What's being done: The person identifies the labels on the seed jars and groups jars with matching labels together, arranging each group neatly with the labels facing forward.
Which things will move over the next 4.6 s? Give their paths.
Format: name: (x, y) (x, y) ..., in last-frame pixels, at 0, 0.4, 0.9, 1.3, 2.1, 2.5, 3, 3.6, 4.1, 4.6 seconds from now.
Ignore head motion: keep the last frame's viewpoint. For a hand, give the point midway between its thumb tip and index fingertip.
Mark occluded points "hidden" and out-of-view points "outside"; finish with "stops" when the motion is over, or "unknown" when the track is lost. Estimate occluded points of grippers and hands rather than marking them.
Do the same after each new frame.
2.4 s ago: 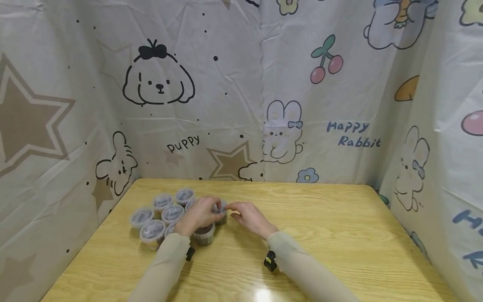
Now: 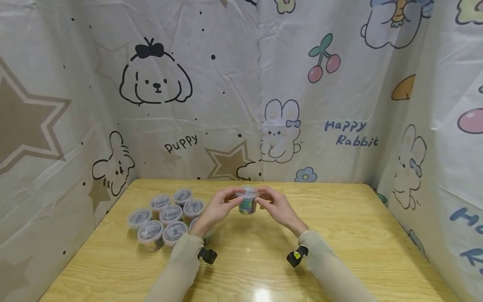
left hand: (244, 193) (246, 192) (251, 193) stops

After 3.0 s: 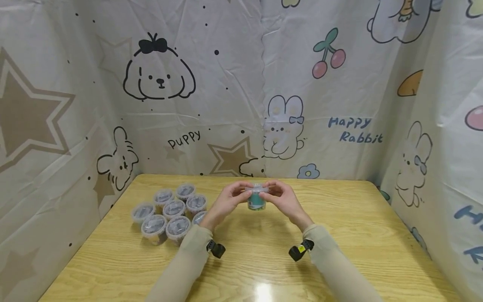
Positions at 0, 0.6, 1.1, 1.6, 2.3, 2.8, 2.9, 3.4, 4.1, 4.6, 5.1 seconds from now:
clear lidded seed jar with green label: (257, 197) (255, 196) (255, 195) (257, 196) (257, 198) (257, 196) (258, 196) (262, 197) (273, 197) (283, 198) (294, 197)
left hand: (252, 188) (251, 189) (253, 189) (254, 189) (252, 186) (253, 187) (254, 188) (259, 190) (271, 190) (280, 192) (290, 191)
right hand: (260, 190) (259, 187) (258, 188) (260, 189) (262, 189) (262, 186) (262, 187) (265, 190) (276, 191) (285, 194) (296, 194)

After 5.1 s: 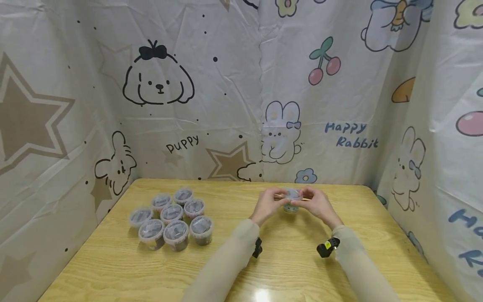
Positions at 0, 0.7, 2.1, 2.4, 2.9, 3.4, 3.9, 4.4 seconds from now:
left hand: (287, 195) (290, 196) (285, 198) (281, 195) (273, 194) (258, 195) (243, 199) (225, 205)
right hand: (293, 198) (300, 199) (297, 197) (298, 191) (292, 190) (275, 197) (260, 203) (245, 212)

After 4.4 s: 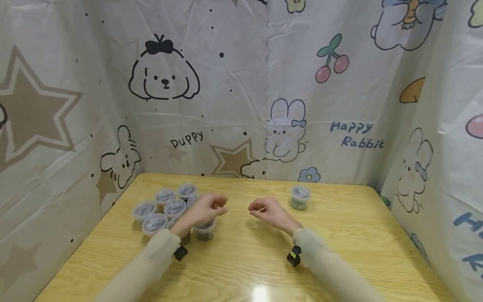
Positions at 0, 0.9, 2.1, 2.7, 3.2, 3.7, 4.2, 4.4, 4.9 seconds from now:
clear lidded jar of dark seeds with green label: (205, 229) (205, 229) (211, 225) (224, 218) (233, 215) (242, 209) (251, 202) (252, 200) (256, 198)
left hand: (228, 202) (208, 221) (207, 229) (221, 219) (233, 211) (240, 205) (246, 199) (249, 197) (252, 190)
right hand: (248, 209) (222, 218) (215, 222) (230, 214) (238, 208) (247, 202) (254, 194) (255, 192) (260, 190)

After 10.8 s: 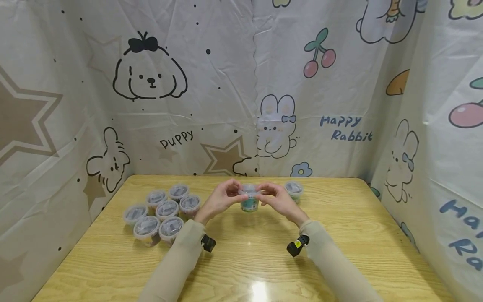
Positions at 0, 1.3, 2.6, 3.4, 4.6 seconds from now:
clear lidded jar of dark seeds with green label: (249, 199) (252, 196) (264, 187) (269, 193) (267, 194)
left hand: (245, 193) (248, 190) (261, 187) (264, 193) (264, 193)
right hand: (255, 192) (259, 191) (269, 187) (272, 192) (271, 194)

